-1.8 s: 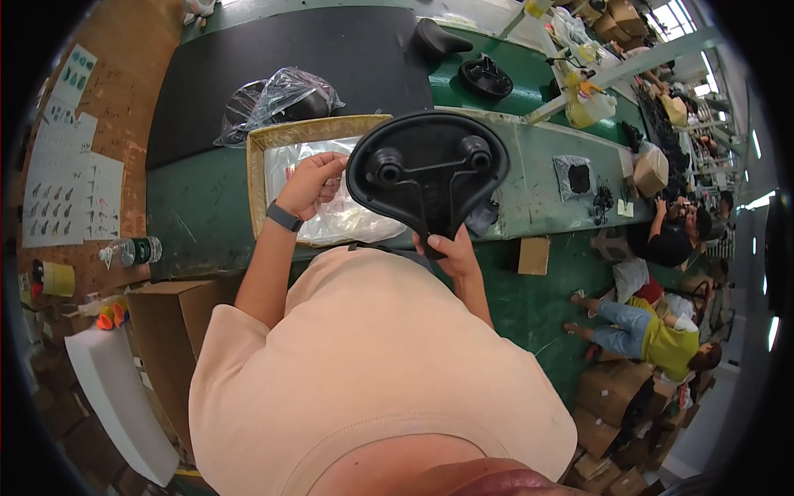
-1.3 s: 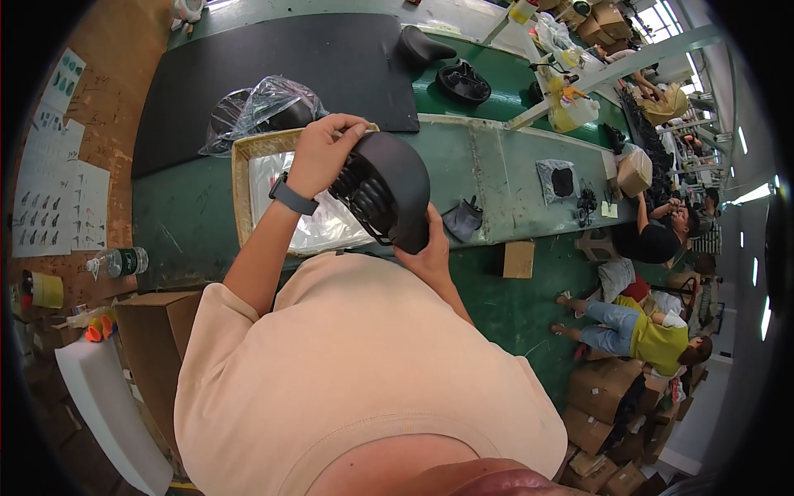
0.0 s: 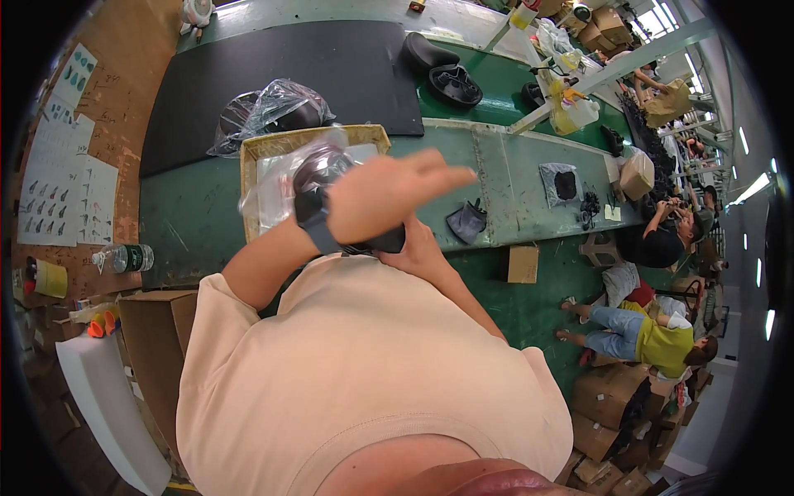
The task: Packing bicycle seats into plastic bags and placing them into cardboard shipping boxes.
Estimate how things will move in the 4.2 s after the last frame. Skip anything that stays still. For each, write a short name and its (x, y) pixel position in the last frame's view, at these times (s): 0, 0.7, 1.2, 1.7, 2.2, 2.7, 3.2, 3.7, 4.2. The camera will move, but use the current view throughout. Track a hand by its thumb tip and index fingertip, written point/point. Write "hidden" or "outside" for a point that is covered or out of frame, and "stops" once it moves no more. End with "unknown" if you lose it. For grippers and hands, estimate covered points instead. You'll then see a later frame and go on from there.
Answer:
black bicycle seat: (341, 196) (410, 167) (396, 167) (410, 76) (356, 107) stops
clear plastic bag: (310, 171) (404, 134) (399, 134) (406, 68) (359, 102) stops
black bicycle seat: (454, 86) (454, 86) (454, 86) (454, 86) (454, 86) (442, 90) (426, 140) (425, 144) (430, 136)
left hand: (418, 199)/(457, 181) (398, 184)/(398, 171) (432, 191)/(442, 178) (367, 137)/(368, 133) (365, 198)/(367, 199) (379, 193)/(375, 193) (376, 185)/(374, 186) (355, 228)/(352, 225) (366, 206)/(360, 206)
right hand: (380, 251)/(389, 198) (417, 219)/(427, 197) (409, 221)/(429, 186) (418, 106)/(430, 89) (424, 71)/(434, 69) (466, 85)/(463, 92) (432, 173)/(440, 188) (397, 148)/(404, 161) (399, 168)/(420, 175)

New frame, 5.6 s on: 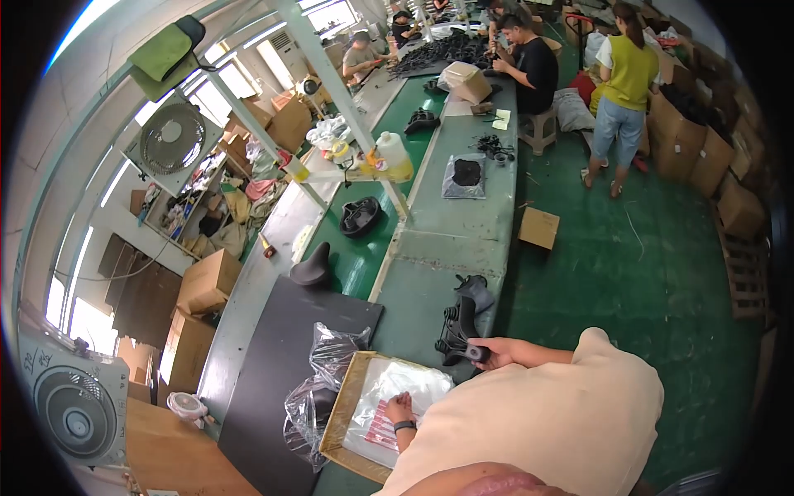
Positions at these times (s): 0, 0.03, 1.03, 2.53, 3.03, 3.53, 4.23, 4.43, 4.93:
black bicycle seat: (459, 332) (460, 332) (422, 344) (437, 386) (427, 326) (403, 351) (303, 378) (311, 383) (304, 380)
clear plastic bag: hidden hidden (412, 405) (389, 386) (430, 316) (395, 344) (302, 375) (308, 382) (301, 381)
black bicycle seat: (360, 216) (360, 216) (360, 216) (360, 216) (360, 216) (360, 216) (360, 216) (360, 216) (344, 252)
left hand: (392, 393)/(398, 393) (389, 393)/(397, 393) (400, 409)/(394, 409) (445, 357)/(445, 357) (437, 361)/(430, 353) (406, 353)/(402, 352) (307, 384)/(308, 386) (315, 394)/(302, 399) (315, 409)/(307, 414)
right hand: (470, 339)/(470, 354) (471, 339)/(470, 352) (457, 363)/(442, 372) (463, 398)/(431, 364) (452, 357)/(444, 344) (445, 381)/(427, 347) (389, 358)/(373, 345) (389, 321)/(379, 308) (341, 265)/(339, 247)

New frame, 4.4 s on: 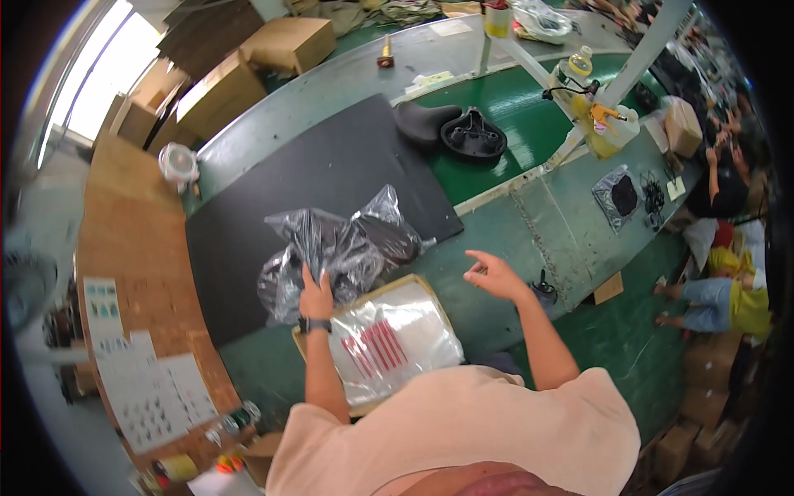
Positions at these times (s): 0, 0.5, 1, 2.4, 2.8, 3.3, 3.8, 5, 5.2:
black bicycle seat: (328, 254) (320, 266) (319, 254) (345, 170) stops
clear plastic bag: (323, 246) (315, 261) (315, 246) (344, 164) stops
black bicycle seat: (473, 136) (466, 137) (466, 187) (504, 333) (499, 337) (492, 330) (427, 346) (439, 333) (422, 351)
clear plastic bag: hidden hidden hidden hidden hidden hidden (359, 357) (388, 362) (383, 377)
left hand: (325, 273)/(304, 264) (313, 290)/(298, 285) (315, 280)/(300, 277) (433, 320)/(424, 317) (423, 311)/(421, 310) (385, 322)/(389, 324) (427, 361)/(425, 365) (368, 330)/(374, 328) (378, 336)/(382, 334)
right hand: (467, 276)/(467, 250) (452, 145)/(466, 126) (452, 293)/(453, 268) (519, 348)/(498, 361) (499, 357)/(493, 361) (494, 350)/(487, 352) (450, 384)/(435, 385) (452, 407)/(471, 350) (447, 409)/(461, 361)

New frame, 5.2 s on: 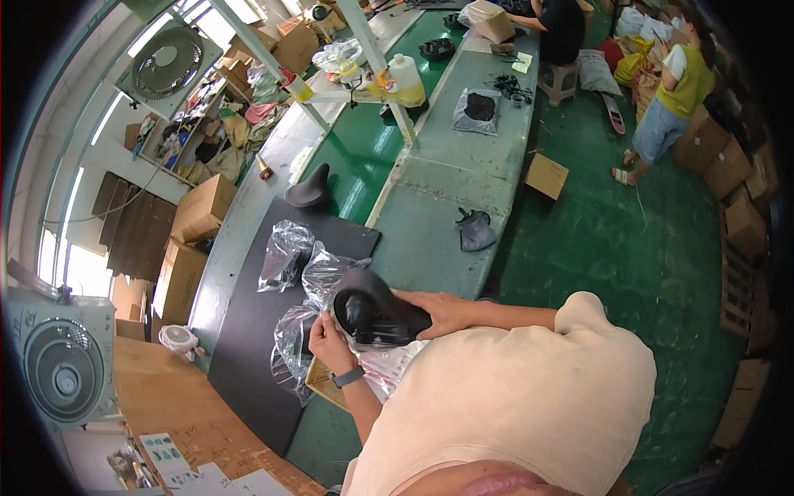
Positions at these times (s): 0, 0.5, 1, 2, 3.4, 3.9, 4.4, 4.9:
black bicycle seat: (376, 311) (382, 306) (388, 260) (311, 288) stops
clear plastic bag: (378, 360) (367, 306) (379, 254) (311, 286) stops
black bicycle seat: (309, 190) (309, 190) (309, 190) (309, 190) (424, 264) (441, 269) (456, 281) (455, 283)
left hand: (325, 312)/(332, 312) (422, 308)/(425, 295) (366, 301)/(355, 289) (314, 308)/(293, 311) (330, 320)/(307, 325) (415, 308)/(403, 312) (414, 316)/(405, 321) (414, 314)/(408, 316)
right hand: (422, 337)/(396, 291) (420, 335)/(407, 311) (409, 297)/(407, 280) (348, 247)/(345, 239) (454, 285)/(447, 261) (470, 289)/(467, 253) (481, 303)/(486, 271) (485, 292)/(483, 259)

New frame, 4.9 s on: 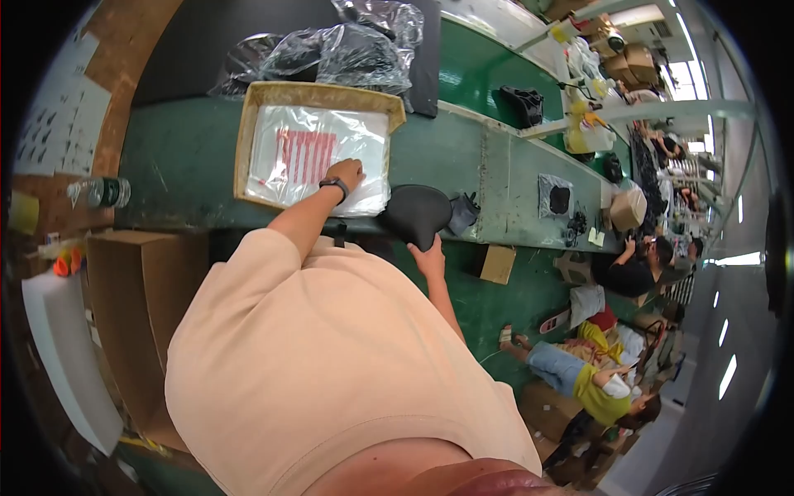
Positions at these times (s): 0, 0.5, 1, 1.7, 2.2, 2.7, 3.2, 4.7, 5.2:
black bicycle seat: (417, 213) (431, 230) (428, 226) (427, 227) (420, 246) (426, 236) (400, 178) (398, 173) (430, 183)
clear plastic bag: hidden hidden hidden hidden hidden (326, 160) (349, 205) (350, 210) (356, 210)
left hand: (363, 177)/(357, 171) (354, 176)/(346, 164) (337, 151)/(339, 156) (365, 160)/(360, 157) (368, 174)/(360, 172) (348, 161)/(351, 163) (356, 201)/(366, 199) (326, 189)/(337, 198) (337, 171)/(342, 181)
right hand: (410, 245)/(438, 233) (444, 254)/(421, 258) (437, 234)/(419, 236) (432, 233)/(414, 238) (416, 255)/(401, 264) (435, 253)/(412, 255) (412, 220)/(391, 213) (414, 214)/(390, 215) (428, 251)/(413, 219)

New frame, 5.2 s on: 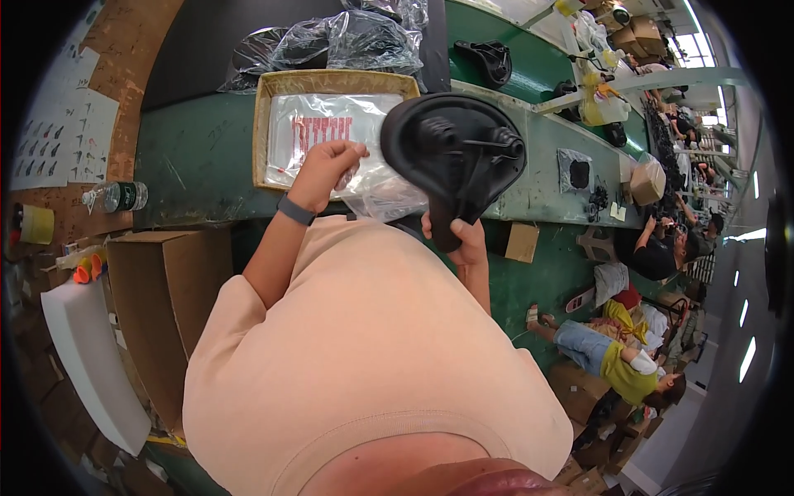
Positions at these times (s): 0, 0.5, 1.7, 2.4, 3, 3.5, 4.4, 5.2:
black bicycle seat: (454, 155) (404, 174) (372, 94) (355, 45) stops
clear plastic bag: (382, 188) (400, 131) (378, 73) (378, 29) (367, 42) (356, 48) (338, 46) (338, 46)
black bicycle seat: (486, 61) (486, 61) (486, 61) (486, 61) (486, 61) (493, 63) (474, 131) (474, 143)
left hand: (360, 147)/(365, 157) (465, 128)/(467, 123) (432, 149)/(431, 130) (402, 191)/(407, 175) (409, 77)/(387, 80) (406, 78)/(396, 80) (407, 75)/(397, 76) (409, 133)/(404, 130)
right hand: (457, 222)/(439, 190) (411, 216)/(444, 167) (406, 133)/(400, 126) (429, 224)/(428, 218) (486, 175)/(489, 170) (486, 60)/(497, 54) (500, 134)/(491, 144) (503, 143)/(494, 151)

